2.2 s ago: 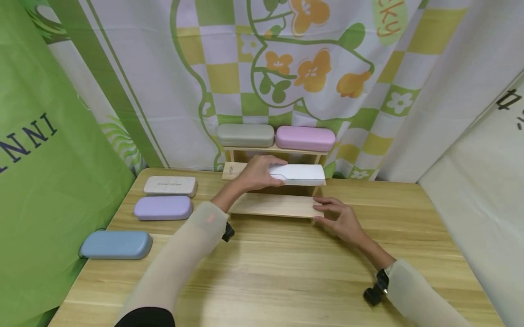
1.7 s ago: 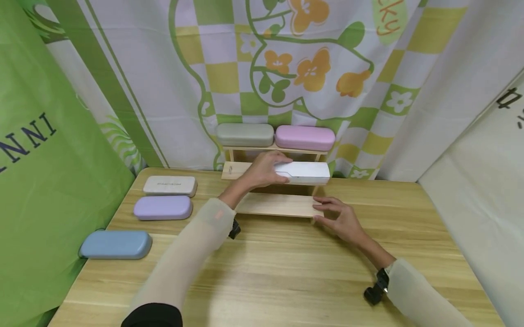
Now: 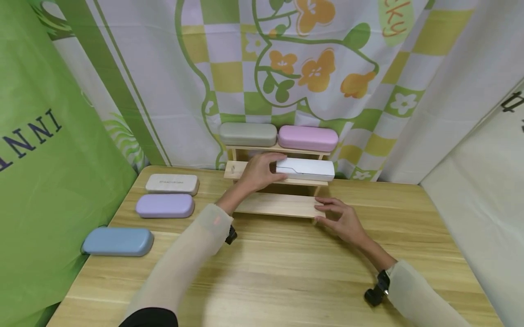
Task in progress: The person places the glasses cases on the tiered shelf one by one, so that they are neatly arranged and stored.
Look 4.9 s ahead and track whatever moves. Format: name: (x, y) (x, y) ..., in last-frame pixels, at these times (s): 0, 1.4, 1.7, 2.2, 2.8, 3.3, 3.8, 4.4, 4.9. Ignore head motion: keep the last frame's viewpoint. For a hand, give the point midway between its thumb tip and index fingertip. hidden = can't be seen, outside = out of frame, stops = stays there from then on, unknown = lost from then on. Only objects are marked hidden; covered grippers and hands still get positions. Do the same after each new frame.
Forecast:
left hand: (291, 167) (270, 187) (263, 196) (246, 206) (223, 213) (197, 216) (172, 223) (155, 234) (142, 238)

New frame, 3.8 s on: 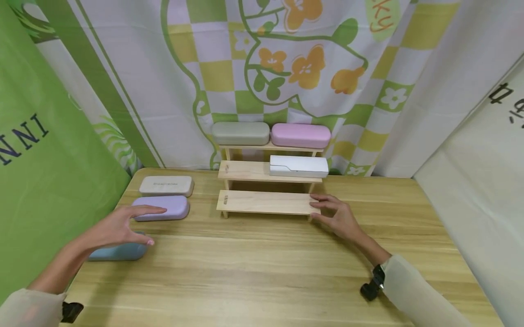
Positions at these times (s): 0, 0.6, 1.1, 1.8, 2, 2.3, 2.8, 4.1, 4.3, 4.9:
blue glasses case: (113, 249) (113, 249) (113, 249) (114, 246) (114, 246) (114, 246) (116, 246) (134, 232) (137, 229) (152, 214)
left hand: (166, 225) (149, 237) (136, 241) (123, 246) (121, 248) (120, 247) (122, 247) (137, 232) (141, 229) (154, 216)

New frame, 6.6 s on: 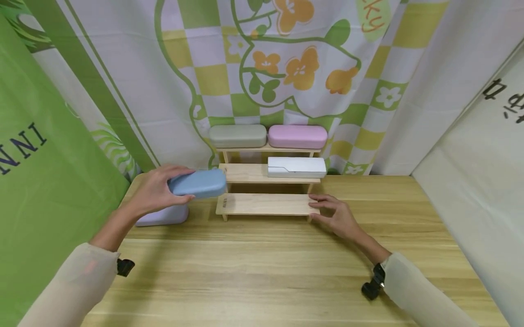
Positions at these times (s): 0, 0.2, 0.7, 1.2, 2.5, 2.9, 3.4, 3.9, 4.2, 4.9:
blue glasses case: (196, 184) (203, 180) (217, 174) (229, 171) (237, 169) stops
left hand: (199, 184) (205, 181) (219, 173) (232, 171) (241, 168) (244, 168) (246, 168) (237, 168) (228, 170) (206, 177)

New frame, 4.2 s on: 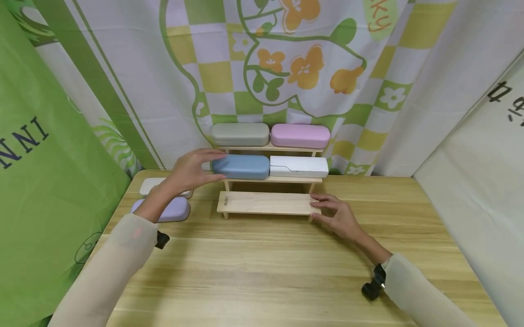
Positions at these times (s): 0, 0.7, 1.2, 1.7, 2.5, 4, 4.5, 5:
left hand: (230, 168) (208, 175) (186, 186) (171, 197) (160, 211) (162, 210) (161, 212) (166, 209)
right hand: (314, 209) (314, 210) (316, 210) (319, 206) (323, 199) stops

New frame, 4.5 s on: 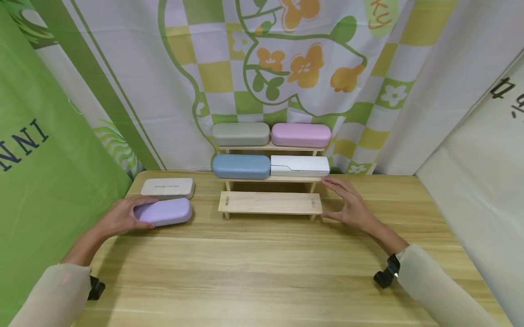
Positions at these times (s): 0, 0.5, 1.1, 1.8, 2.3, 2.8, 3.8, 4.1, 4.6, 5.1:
lavender glasses case: (163, 212) (168, 210) (186, 209) (212, 209) (229, 206) (243, 203) (272, 202) (276, 202) (283, 200) (290, 200)
left hand: (162, 212) (167, 210) (185, 210) (208, 209) (224, 207) (238, 204) (266, 202) (270, 202) (278, 200) (285, 200)

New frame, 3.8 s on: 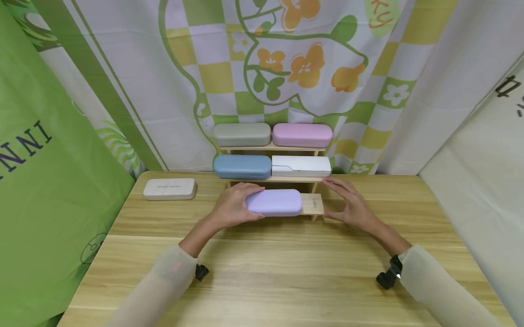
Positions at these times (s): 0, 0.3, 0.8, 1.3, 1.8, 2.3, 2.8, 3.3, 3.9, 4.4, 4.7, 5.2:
lavender glasses case: (273, 203) (277, 202) (284, 200) (292, 200) (297, 200) (300, 200) stops
left hand: (267, 202) (272, 202) (279, 200) (287, 200) (292, 200) (295, 198) (298, 198) (299, 198) (296, 199) (285, 200) (273, 200) (253, 200)

